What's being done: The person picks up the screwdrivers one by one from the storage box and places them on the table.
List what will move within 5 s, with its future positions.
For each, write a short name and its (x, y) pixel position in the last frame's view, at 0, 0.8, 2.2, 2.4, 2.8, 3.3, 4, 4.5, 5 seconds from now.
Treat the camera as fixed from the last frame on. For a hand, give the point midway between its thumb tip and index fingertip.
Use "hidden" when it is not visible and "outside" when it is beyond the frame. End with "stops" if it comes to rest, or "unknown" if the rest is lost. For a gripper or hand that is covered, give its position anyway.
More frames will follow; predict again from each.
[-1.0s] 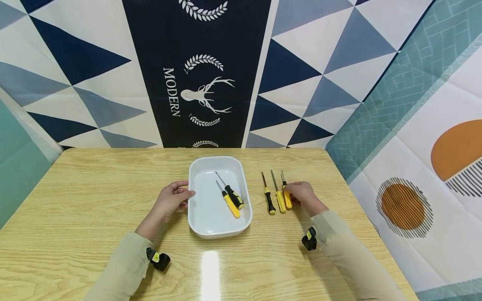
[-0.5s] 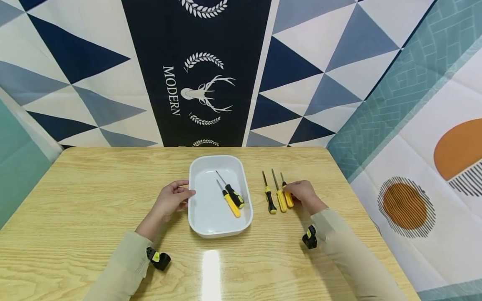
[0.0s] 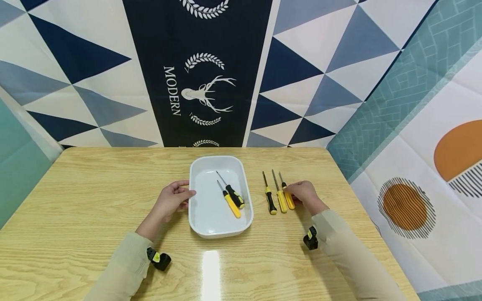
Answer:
left hand: (200, 186) (200, 187) (187, 186) (188, 188) (193, 188) (197, 185) (213, 183) (222, 187) (227, 187)
right hand: (293, 190) (295, 180) (255, 186) stops

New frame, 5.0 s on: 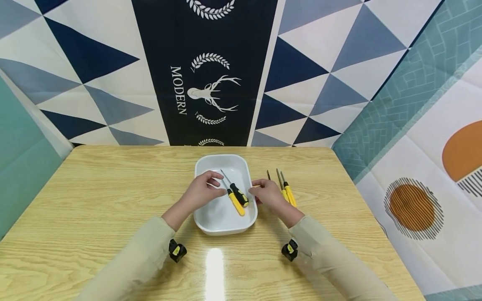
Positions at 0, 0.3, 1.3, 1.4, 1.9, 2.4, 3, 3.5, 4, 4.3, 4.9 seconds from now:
yellow-handled screwdriver: (233, 197) (233, 197) (233, 197) (233, 197) (234, 200) (233, 201) (231, 201) (231, 200) (229, 198) (228, 196) (223, 192)
left hand: (232, 185) (235, 185) (237, 190) (237, 190) (237, 194) (239, 196) (236, 196) (239, 198) (237, 194) (236, 192) (232, 187)

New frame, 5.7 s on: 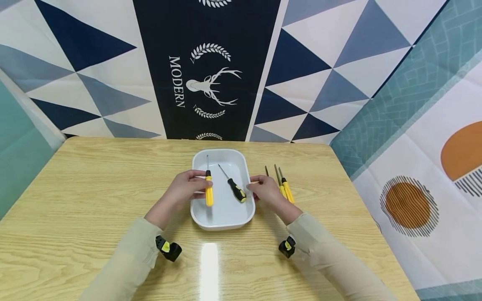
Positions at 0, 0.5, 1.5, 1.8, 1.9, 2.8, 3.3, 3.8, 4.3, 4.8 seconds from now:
yellow-handled screwdriver: (209, 184) (200, 185) (178, 188) (169, 190) (164, 189) (142, 194) (135, 195) (129, 198) (125, 201) (123, 201)
left hand: (218, 179) (208, 179) (185, 181) (177, 182) (172, 183) (152, 189) (146, 190) (138, 194) (134, 196) (133, 197)

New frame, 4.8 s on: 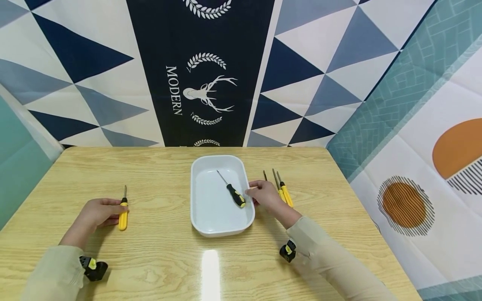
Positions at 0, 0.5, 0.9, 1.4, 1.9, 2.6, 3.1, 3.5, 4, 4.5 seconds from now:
left hand: (132, 206) (128, 205) (127, 200) (140, 194) (151, 189) (162, 184) (174, 182) (188, 179) (201, 179) (213, 181)

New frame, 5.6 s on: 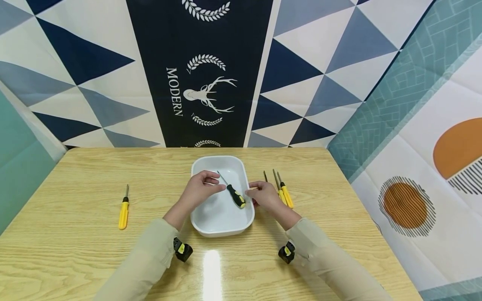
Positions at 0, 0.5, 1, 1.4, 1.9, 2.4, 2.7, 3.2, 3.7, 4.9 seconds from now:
left hand: (230, 181) (234, 182) (241, 186) (240, 189) (240, 194) (240, 196) (242, 195) (244, 197) (243, 197) (237, 191)

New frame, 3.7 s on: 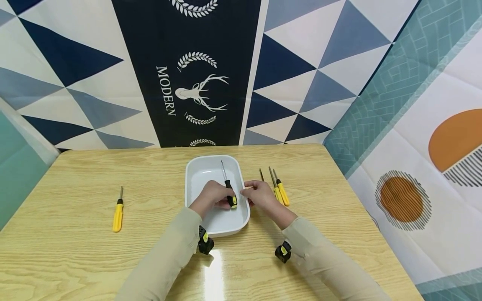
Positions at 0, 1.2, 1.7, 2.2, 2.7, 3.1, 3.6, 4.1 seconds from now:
black-handled screwdriver with yellow accents: (230, 188) (223, 182) (219, 184) (213, 185) (202, 185) (194, 183) (179, 185) (163, 190)
left hand: (238, 195) (232, 190) (228, 191) (221, 193) (210, 192) (202, 190) (186, 191) (171, 196)

